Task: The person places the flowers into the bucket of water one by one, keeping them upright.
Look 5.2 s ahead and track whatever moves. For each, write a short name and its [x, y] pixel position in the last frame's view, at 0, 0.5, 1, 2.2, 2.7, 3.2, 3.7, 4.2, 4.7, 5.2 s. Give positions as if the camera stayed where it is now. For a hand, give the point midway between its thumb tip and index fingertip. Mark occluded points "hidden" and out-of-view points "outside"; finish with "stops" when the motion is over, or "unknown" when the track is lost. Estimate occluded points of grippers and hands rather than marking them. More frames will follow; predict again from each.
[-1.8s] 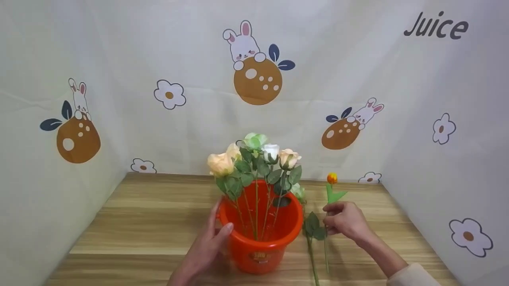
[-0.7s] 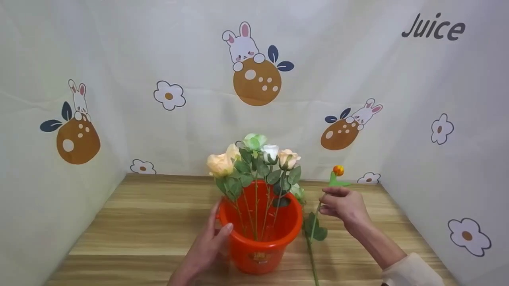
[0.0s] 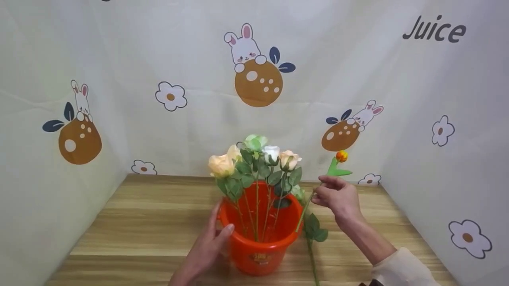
yellow-orange tulip: [323, 183] [320, 175] [314, 172] [280, 171] [265, 174] [251, 178] [235, 190] [228, 199] [227, 204] [226, 208]
right hand: [314, 186] [308, 181] [299, 182] [265, 195] [251, 202] [243, 212] [238, 222] [236, 230] [236, 234] [239, 231]

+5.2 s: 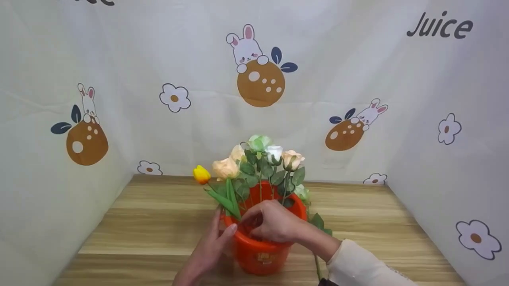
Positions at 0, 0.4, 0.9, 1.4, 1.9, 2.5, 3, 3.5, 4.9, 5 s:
pale green rose: [312, 229] [312, 229] [312, 229] [312, 229] [312, 229] [312, 229] [312, 229] [313, 228] [322, 228] [323, 226]
right hand: [243, 231] [260, 207] [287, 189] [303, 185] [312, 192] [311, 204] [311, 223] [310, 236] [321, 241] [322, 240]

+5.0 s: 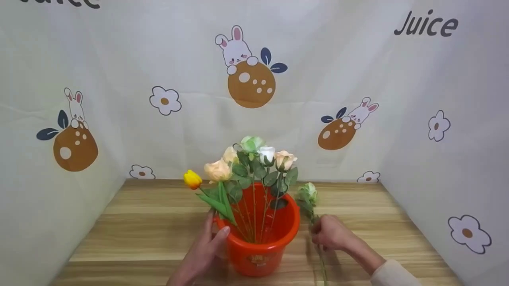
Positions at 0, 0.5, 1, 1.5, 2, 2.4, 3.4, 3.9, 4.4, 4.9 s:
pale green rose: [316, 226] [319, 214] [322, 204] [326, 192] [328, 182] [329, 169] [301, 172] [294, 180] [291, 186] [289, 190]
right hand: [316, 240] [312, 227] [314, 213] [317, 200] [319, 189] [320, 176] [286, 189] [280, 202] [277, 207] [273, 212]

